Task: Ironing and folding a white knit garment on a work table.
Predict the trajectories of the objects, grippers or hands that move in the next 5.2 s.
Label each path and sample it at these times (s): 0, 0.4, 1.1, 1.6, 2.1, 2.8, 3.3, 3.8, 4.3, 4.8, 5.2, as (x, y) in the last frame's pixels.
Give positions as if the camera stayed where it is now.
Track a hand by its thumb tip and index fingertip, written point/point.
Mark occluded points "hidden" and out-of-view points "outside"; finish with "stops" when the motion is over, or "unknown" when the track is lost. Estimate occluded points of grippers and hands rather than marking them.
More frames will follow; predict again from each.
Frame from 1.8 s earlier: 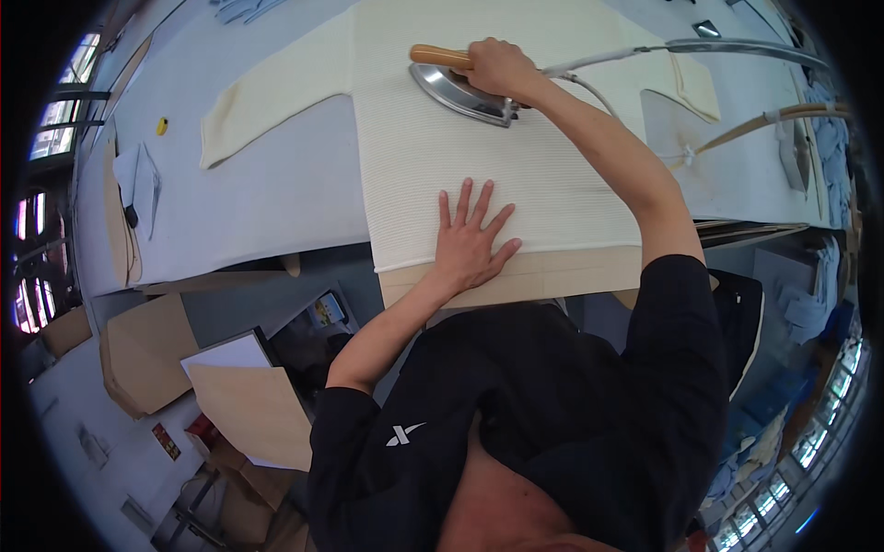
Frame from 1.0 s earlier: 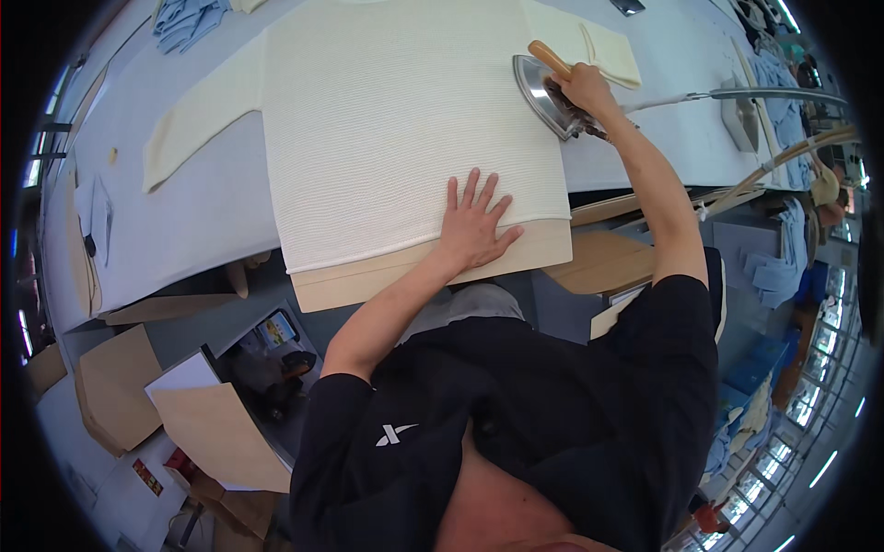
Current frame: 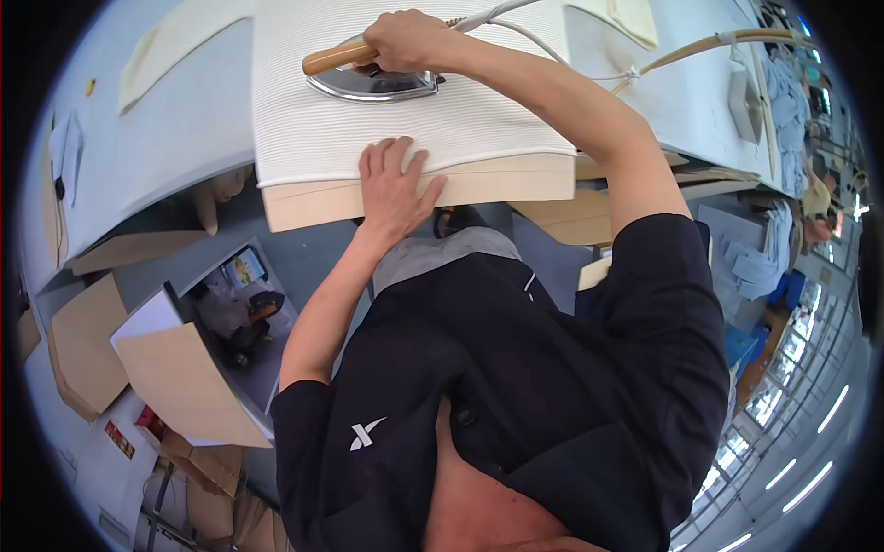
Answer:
steam iron with wooden handle: (373, 77) (525, 71) (489, 88) (417, 82) (340, 99) (469, 71) (567, 88) (572, 96) (542, 91) (435, 75) (277, 166)
left hand: (460, 167)/(446, 138) (556, 174)/(546, 144) (487, 178)/(472, 149) (408, 178)/(387, 152) (339, 190)/(320, 169) (490, 176)/(481, 137) (570, 149)/(565, 136) (550, 177)/(545, 143) (440, 158)/(420, 117) (282, 140)/(256, 129) (238, 277)/(236, 269)
right hand: (373, 56)/(385, 50) (532, 59)/(547, 56) (511, 75)/(515, 72) (424, 70)/(438, 60) (341, 84)/(351, 77) (473, 62)/(490, 53) (572, 80)/(589, 78) (595, 86)/(598, 83) (574, 86)/(569, 78) (459, 57)/(460, 54) (260, 153)/(264, 148)

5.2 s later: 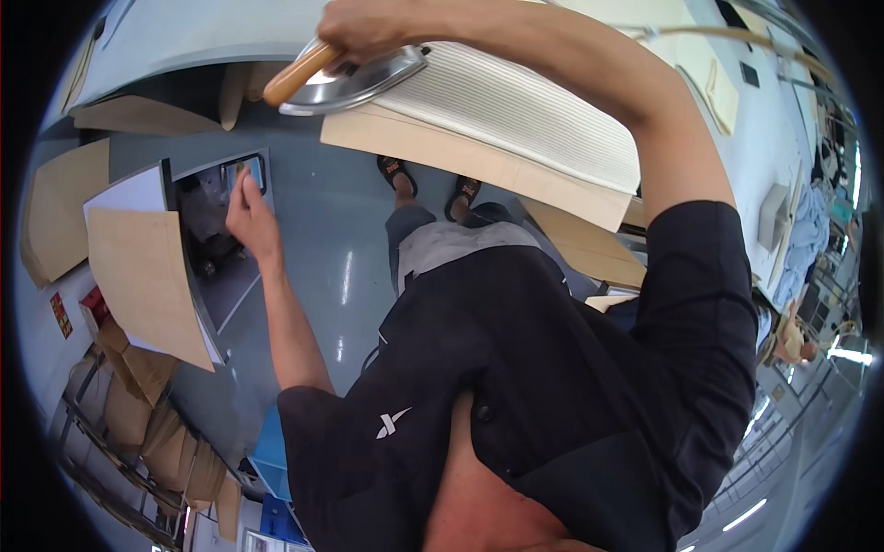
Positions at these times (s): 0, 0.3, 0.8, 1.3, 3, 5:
steam iron with wooden handle: (348, 79) (441, 125) (651, 202) (677, 170) (563, 11) (696, 160)
tan cardboard shaping board: (477, 159) (477, 159) (477, 159) (477, 159) (477, 159) (487, 190)
left hand: (248, 182)/(248, 172) (277, 250)/(282, 246) (374, 201)/(372, 215) (621, 214)/(633, 181) (199, 180)/(212, 175) outside
right hand: (337, 57)/(343, 55) (460, 119)/(456, 111) (669, 213)/(672, 204) (685, 168)/(694, 168) (575, 6)/(583, 13) (513, 207)/(501, 203)

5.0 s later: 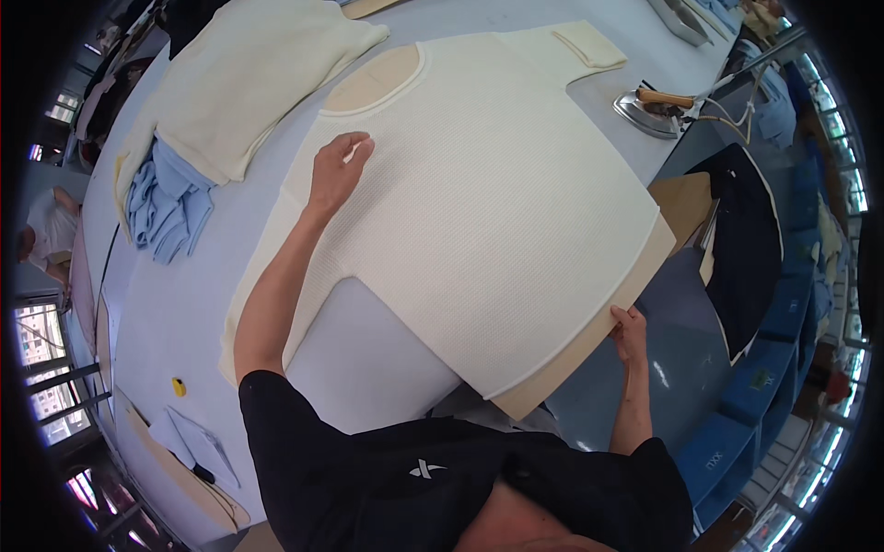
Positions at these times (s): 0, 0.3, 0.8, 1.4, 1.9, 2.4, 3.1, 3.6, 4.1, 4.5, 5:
tan cardboard shaping board: (605, 323) (605, 328) (601, 364) (621, 356) (611, 351) (640, 375) (630, 400) (623, 389) (668, 348) (393, 118) (178, 118)
left hand: (376, 151)/(373, 146) (419, 75)/(415, 51) (432, 52)/(431, 46) unknown
right hand: (620, 304)/(612, 308) (624, 311)/(614, 316) (642, 317)/(626, 333) (647, 325)/(628, 347) (650, 331)/(631, 355) (690, 386)/(659, 390) (687, 419)/(668, 429) (725, 470)/(708, 473) (740, 447)/(722, 449) (622, 135)/(600, 132) (561, 68)/(562, 70)

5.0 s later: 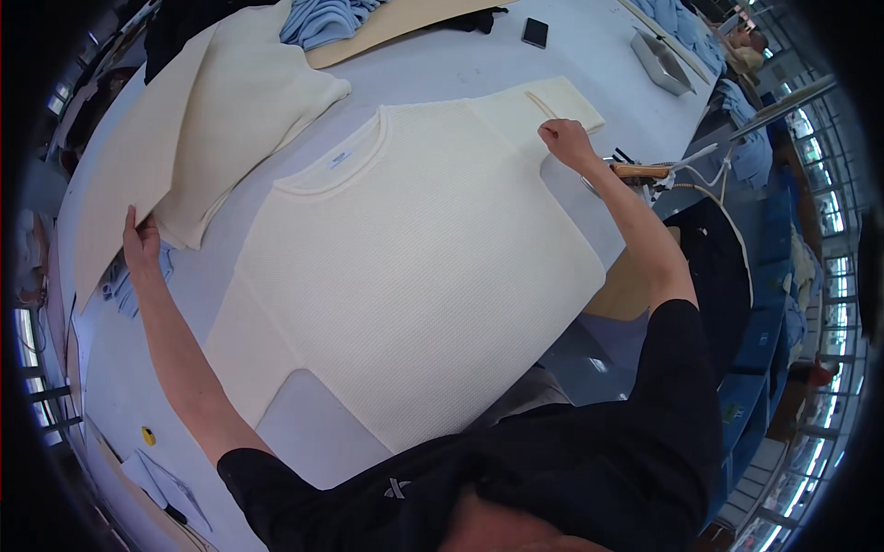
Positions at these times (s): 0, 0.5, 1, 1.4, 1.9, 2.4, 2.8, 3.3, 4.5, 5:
white knit sweater: (421, 262) (449, 243) (467, 236) (451, 250) (443, 271) (435, 265) (437, 266) (439, 259) (445, 258) (415, 271)
tan cardboard shaping board: (141, 159) (220, 77) stops
left hand: (134, 205)/(140, 196) (493, 155)/(478, 128) (513, 122)/(499, 101) (395, 115)/(428, 113) (384, 184)/(373, 183) (406, 230)/(405, 240) (364, 175)/(365, 180) (360, 175)/(363, 176) (364, 171)/(366, 172) (301, 317)/(308, 313)
right hand: (545, 132)/(545, 134) (488, 110)/(490, 103) (587, 103)/(587, 102) (506, 129)/(500, 106) (550, 156)/(540, 152) (507, 180)/(502, 179) (424, 180)/(416, 178) (383, 174)/(388, 175) (424, 204)/(414, 200) (490, 171)/(478, 147)

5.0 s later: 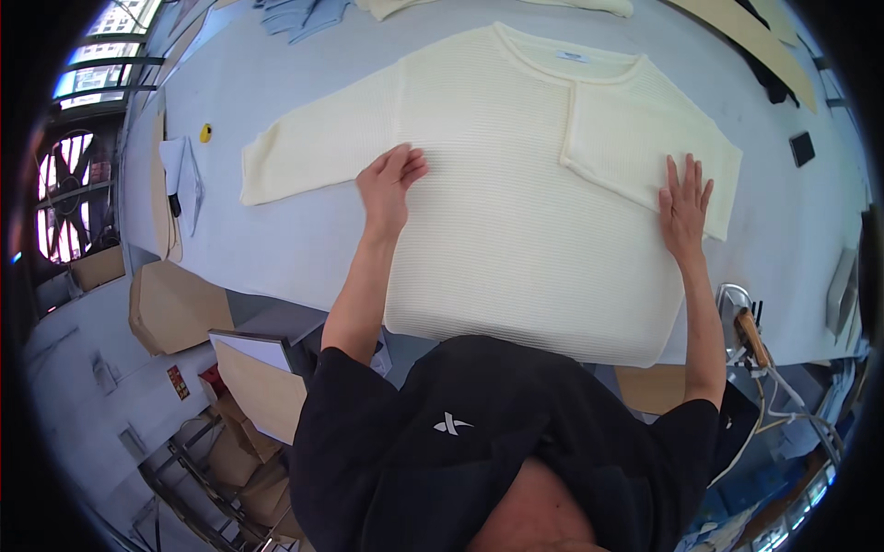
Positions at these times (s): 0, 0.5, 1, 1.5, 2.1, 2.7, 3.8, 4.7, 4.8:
white knit sweater: (532, 200) (503, 210) (538, 207) (540, 209) (546, 209) stops
left hand: (404, 153)/(413, 153) (220, 165)/(222, 160) (451, 190)/(456, 165) (463, 178)/(454, 144) (528, 139)/(530, 125) (515, 149)/(515, 133) (613, 231)/(627, 189) (514, 188)/(507, 149) (510, 189)/(501, 152)
right hand: (662, 187)/(671, 158) (447, 108)/(441, 83) (557, 93)/(538, 106) (572, 120)/(581, 96) (569, 167)/(569, 152) (573, 170)/(571, 161) (651, 205)/(655, 174) (636, 194)/(641, 169) (650, 201)/(657, 182)

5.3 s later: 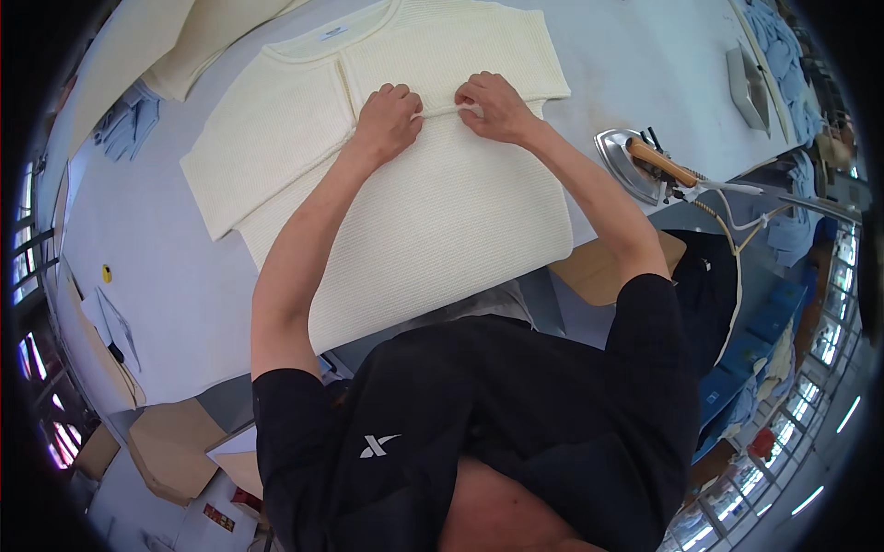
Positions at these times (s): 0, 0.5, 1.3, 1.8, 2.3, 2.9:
white knit sweater: (401, 172) (421, 172) (382, 173) (361, 151) (367, 106) (341, 113)
left hand: (412, 118)/(413, 112) (351, 136)/(343, 109) (333, 343)/(329, 335) (162, 259)/(173, 242) (236, 252)/(251, 244) (229, 228)/(227, 207)
right hand: (465, 111)/(461, 105) (541, 106)/(548, 79) (562, 241)/(569, 242) (586, 60)/(565, 60) (571, 106)/(539, 134) (545, 21)/(532, 15)

